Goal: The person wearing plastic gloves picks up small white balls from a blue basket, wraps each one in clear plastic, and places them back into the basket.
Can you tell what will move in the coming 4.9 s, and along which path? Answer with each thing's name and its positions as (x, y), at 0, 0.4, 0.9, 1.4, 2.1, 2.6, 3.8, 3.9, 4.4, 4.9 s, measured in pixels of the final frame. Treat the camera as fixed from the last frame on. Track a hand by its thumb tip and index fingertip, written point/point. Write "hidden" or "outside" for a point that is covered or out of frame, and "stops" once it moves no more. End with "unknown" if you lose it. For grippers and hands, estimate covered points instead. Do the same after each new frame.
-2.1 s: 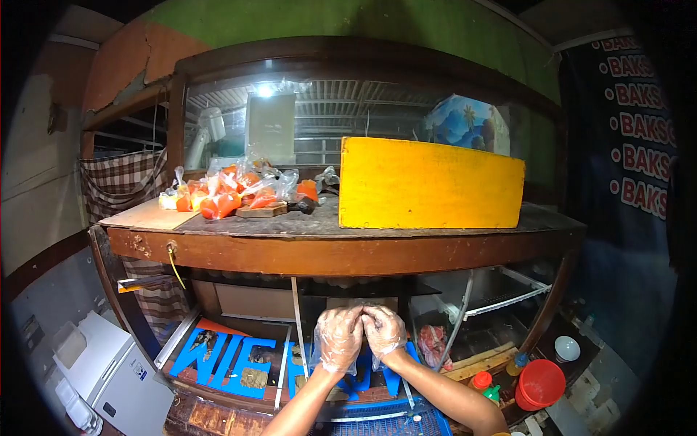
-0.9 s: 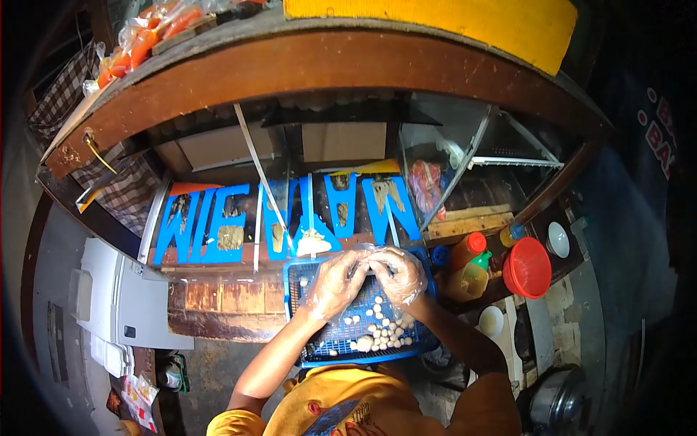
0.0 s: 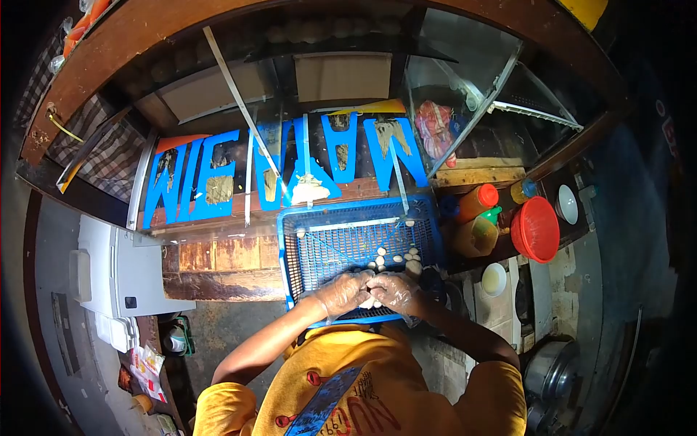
large white meatball: (368, 302) (367, 299) (364, 300) (361, 287) (355, 264) (351, 246) (333, 160) (330, 148) (319, 104) (310, 76)
left hand: (367, 296)/(372, 281) (361, 302)/(361, 289) (363, 304)/(364, 294) (362, 296)/(365, 282) (354, 275)/(354, 254) (348, 258)/(347, 236) (331, 170)/(320, 138) (329, 158)/(316, 123) (318, 116)/(309, 85) (308, 83)/(312, 71)
right hand: (373, 291)/(370, 285) (370, 301)/(367, 293) (366, 305)/(363, 294) (363, 293)/(361, 282) (358, 268)/(355, 253) (355, 251)/(352, 233) (335, 169)/(338, 137) (335, 154)/(339, 124) (327, 114)/(330, 86) (326, 84)/(315, 68)

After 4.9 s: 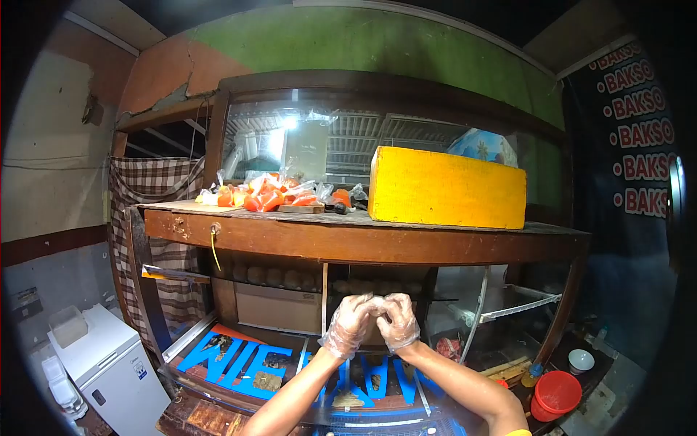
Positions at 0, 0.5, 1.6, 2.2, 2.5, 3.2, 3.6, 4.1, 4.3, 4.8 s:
large white meatball: outside outside outside outside outside outside outside outside outside (406, 418)
left hand: (371, 312)/(376, 304) (371, 306)/(379, 296) (393, 335)/(393, 325) (421, 407)/(425, 397) (427, 433)/(436, 421) outside outside outside outside/(419, 435) (399, 427)/(403, 407)
right hand: (379, 315)/(377, 303) (378, 306)/(381, 304) (395, 336)/(396, 331) (425, 405)/(429, 400) (433, 431)/(439, 425) outside outside outside outside (406, 427)/(411, 409)

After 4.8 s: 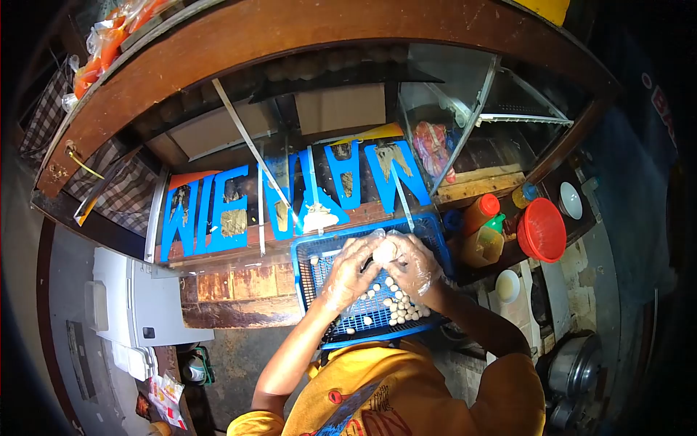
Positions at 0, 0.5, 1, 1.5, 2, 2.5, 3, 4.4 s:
large white meatball: (384, 252) (362, 215) (339, 181) (325, 145) (307, 109) (309, 80) hidden hidden
left hand: (378, 265)/(380, 238) (355, 229)/(349, 206) (335, 199)/(327, 170) (322, 158)/(318, 135) (304, 124)/(309, 109) (307, 96)/(306, 86) (314, 100)/(313, 88) (372, 230)/(372, 220)
right hand: (387, 263)/(390, 239) (363, 227)/(367, 201) (344, 196)/(348, 169) (337, 158)/(329, 138) (324, 119)/(312, 111) (320, 90)/(311, 83) (326, 98)/(319, 89) (373, 232)/(374, 221)

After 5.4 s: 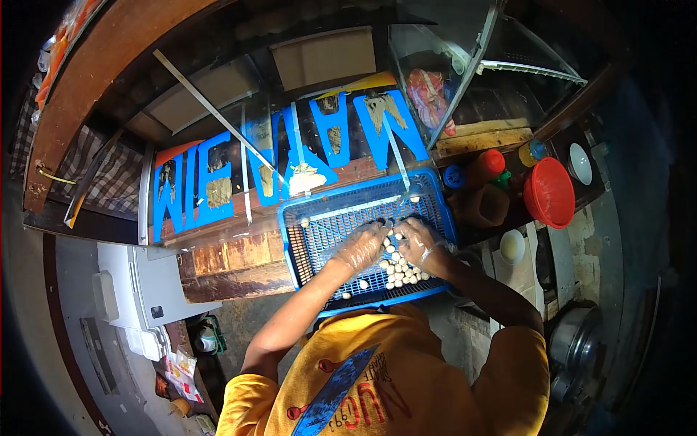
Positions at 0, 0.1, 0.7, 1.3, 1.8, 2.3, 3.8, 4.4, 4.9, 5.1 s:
handful of small white meatballs: (392, 242) (392, 242) (390, 240) (389, 240) (376, 229) (354, 188) (267, 40) stops
left hand: (382, 243)/(390, 222) (381, 246)/(388, 224) (386, 246)/(388, 232) (386, 246)/(386, 231) (373, 235)/(376, 213) (351, 194)/(351, 167) (266, 49)/(258, 28) (271, 47)/(264, 38) (271, 47)/(265, 30) (284, 57)/(274, 41)
right hand: (402, 243)/(397, 229) (403, 241)/(399, 227) (400, 239)/(397, 233) (397, 240)/(397, 236) (384, 233)/(386, 225) (363, 196)/(367, 185) (280, 45)/(275, 40) (289, 42)/(280, 35) (307, 61)/(302, 45) (311, 71)/(308, 56)

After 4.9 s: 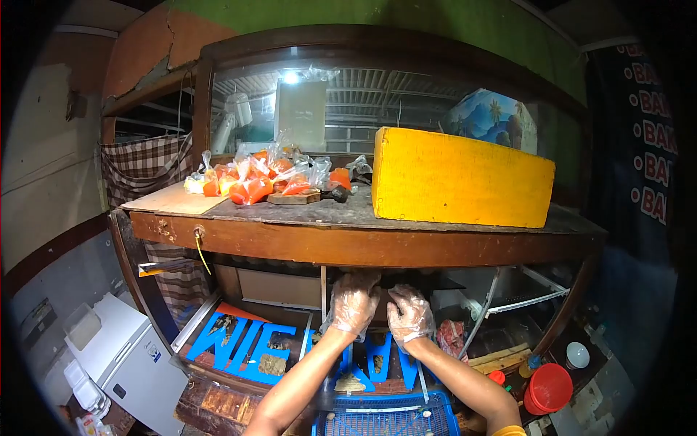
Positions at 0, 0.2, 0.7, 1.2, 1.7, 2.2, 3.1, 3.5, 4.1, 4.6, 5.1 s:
handful of small white meatballs: hidden hidden outside outside outside outside outside outside outside (386, 414) (388, 389)
left hand: (376, 289)/(376, 278) (384, 298)/(382, 287) (392, 355)/(392, 341) (389, 391)/(390, 377) (395, 420)/(397, 406) outside/(397, 428) outside outside outside (380, 420)/(380, 415) (382, 395)/(382, 387)
right hand: (391, 304)/(391, 293) (393, 311)/(394, 301) (397, 351)/(398, 344) (397, 390)/(398, 378) (402, 415)/(404, 407) outside/(399, 430) outside outside outside (389, 416)/(388, 411) (391, 392)/(393, 384)

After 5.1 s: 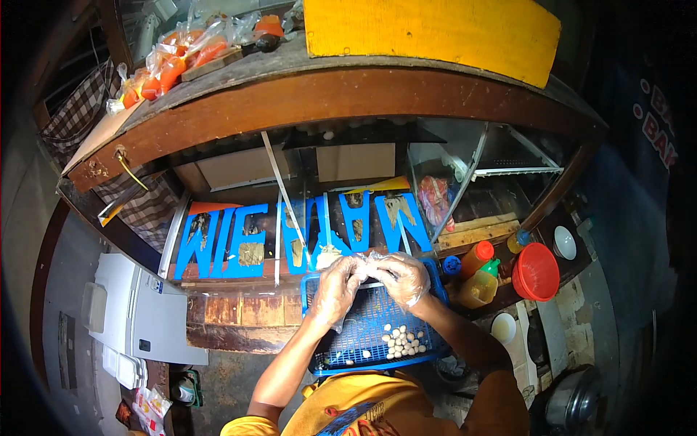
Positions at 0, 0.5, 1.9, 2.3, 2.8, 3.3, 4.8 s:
handful of small white meatballs: (367, 268) (364, 242) (340, 155) hidden hidden hidden (336, 135)
left hand: (362, 275)/(361, 266) (359, 248)/(356, 237) (337, 158)/(336, 149) (334, 150)/(339, 137) (332, 144)/(335, 128) (335, 146)/(327, 133) (369, 266)/(368, 260)
right hand: (371, 272)/(372, 263) (371, 247)/(370, 240) (347, 158)/(350, 152) (345, 145)/(346, 141) (345, 140)/(345, 134) (354, 146)/(354, 137) (382, 263)/(382, 259)

